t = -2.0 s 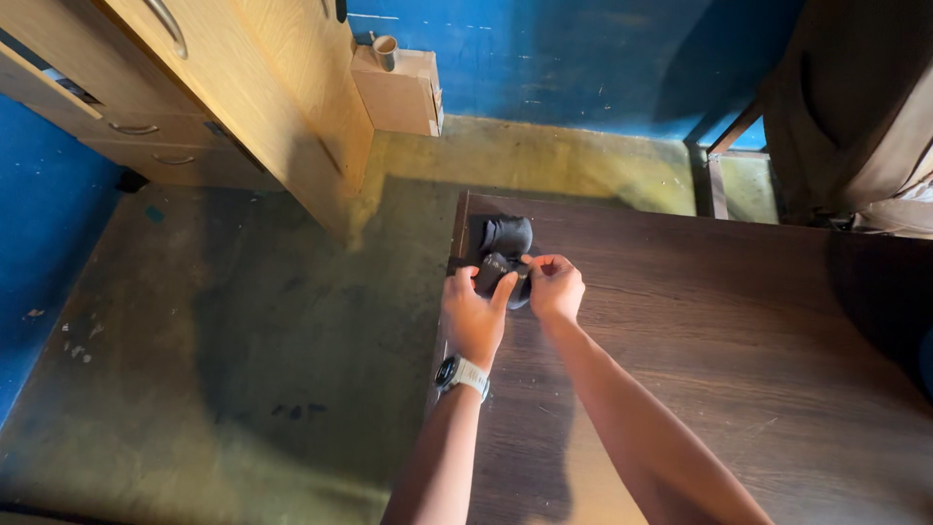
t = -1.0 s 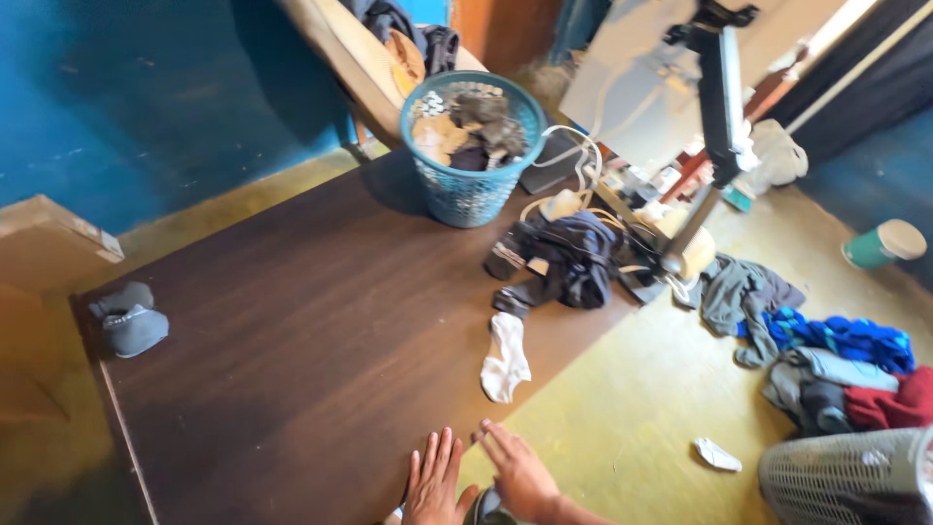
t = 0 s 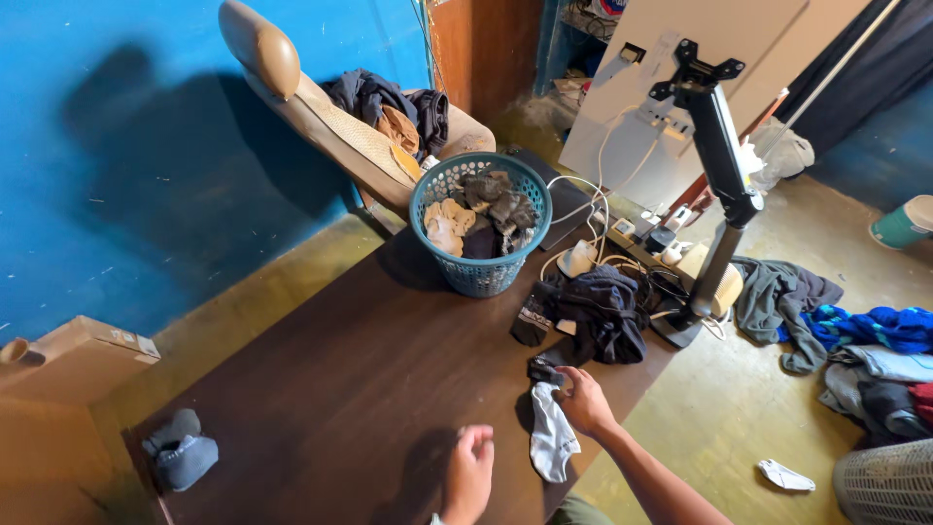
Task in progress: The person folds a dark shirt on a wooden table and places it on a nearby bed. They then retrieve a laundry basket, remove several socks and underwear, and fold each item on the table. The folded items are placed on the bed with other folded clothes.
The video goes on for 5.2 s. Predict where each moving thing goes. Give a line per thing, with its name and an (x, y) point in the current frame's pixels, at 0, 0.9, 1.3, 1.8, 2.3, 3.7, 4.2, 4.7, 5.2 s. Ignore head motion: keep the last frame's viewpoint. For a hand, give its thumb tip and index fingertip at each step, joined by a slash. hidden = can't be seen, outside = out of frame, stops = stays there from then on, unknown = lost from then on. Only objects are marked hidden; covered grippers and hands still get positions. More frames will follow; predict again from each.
fuzzy gray striped sock: (506, 204) (533, 166) (619, 179) (659, 197) (580, 180) (481, 443) (516, 376) (460, 399) (412, 431)
fuzzy gray striped sock: hidden hidden (506, 160) (485, 177) (457, 140) (336, 486) stops
navy blue sock: (480, 242) hidden hidden (468, 234) (503, 252) (503, 323) stops
left hand: (489, 444)/(488, 435) (526, 159)/(520, 159) (551, 178)/(549, 182) (477, 186)/(474, 191) (413, 115)/(423, 110) (449, 472)/(454, 454) (481, 398)/(464, 366) (402, 400)/(386, 394) (300, 442)/(309, 450)
right hand: (556, 395)/(559, 370) (560, 245)/(568, 215) (634, 178)/(619, 172) (692, 187)/(662, 184) (595, 170)/(574, 163) (468, 413)/(455, 418) (583, 312)/(564, 330) (527, 375)/(513, 374) (503, 377)/(485, 367)

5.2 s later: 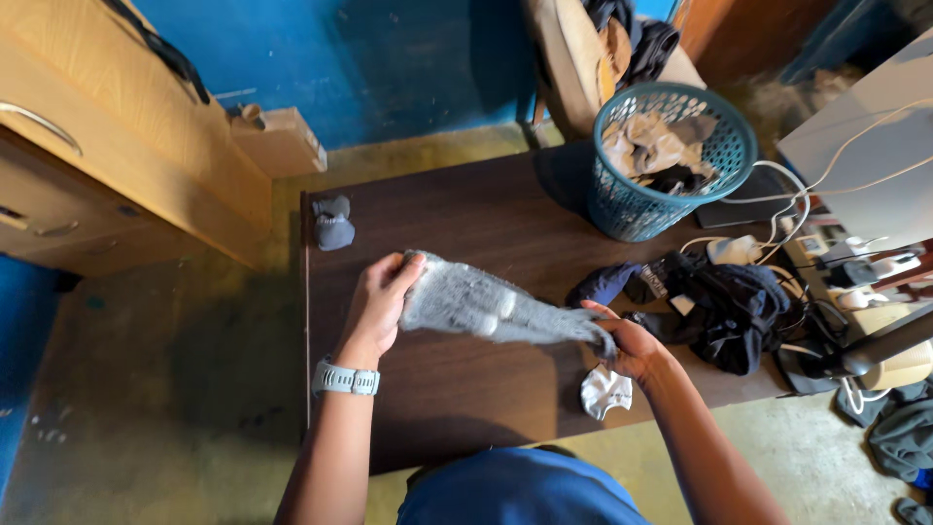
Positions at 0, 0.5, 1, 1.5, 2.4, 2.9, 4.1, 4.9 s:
fuzzy gray striped sock: (496, 309) (467, 347) (468, 283) (470, 276) (473, 290) (466, 303) (477, 312) (472, 304)
left hand: (421, 258)/(422, 269) (401, 318)/(409, 313) (385, 261)/(392, 262) (426, 275)/(421, 256) (488, 395)/(471, 356) (494, 393)/(487, 368) (485, 356)/(479, 336) (471, 319)/(465, 316)
right hand: (591, 316)/(578, 300) (554, 364)/(553, 368) (550, 320)/(556, 310) (512, 301)/(522, 277) (524, 376)/(500, 344) (501, 371)/(493, 360) (503, 340)/(516, 347) (491, 311)/(489, 295)

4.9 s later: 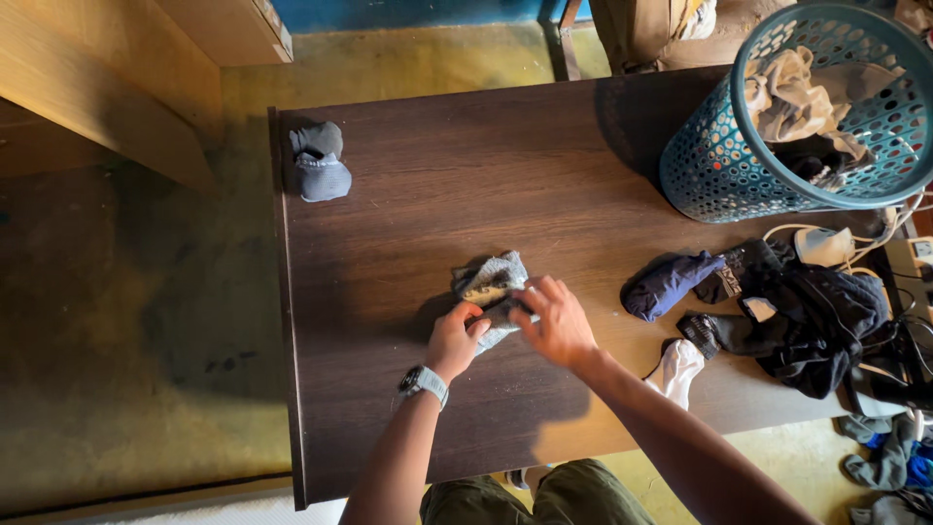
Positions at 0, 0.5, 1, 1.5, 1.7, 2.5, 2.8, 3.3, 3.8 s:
fuzzy gray striped sock: (493, 302) (507, 294) (513, 329) (508, 329) (505, 328) (510, 328) (520, 307) (596, 330) (655, 395)
fuzzy gray striped sock: hidden hidden hidden hidden hidden hidden hidden (596, 330) (655, 395)
left hand: (489, 319)/(480, 312) (495, 271)/(491, 270) (508, 370)/(508, 328) (498, 349)/(495, 332) (500, 346)/(487, 336) (492, 354)/(496, 344) (490, 338)/(469, 291) (554, 323)/(549, 323) (664, 453)/(640, 388)
right hand: (517, 317)/(517, 296) (516, 306)/(518, 286) (533, 322)/(530, 307) (524, 352)/(517, 331) (528, 340)/(523, 325) (531, 348)/(524, 307) (540, 329)/(536, 316) (607, 339)/(582, 318) (652, 394)/(665, 344)

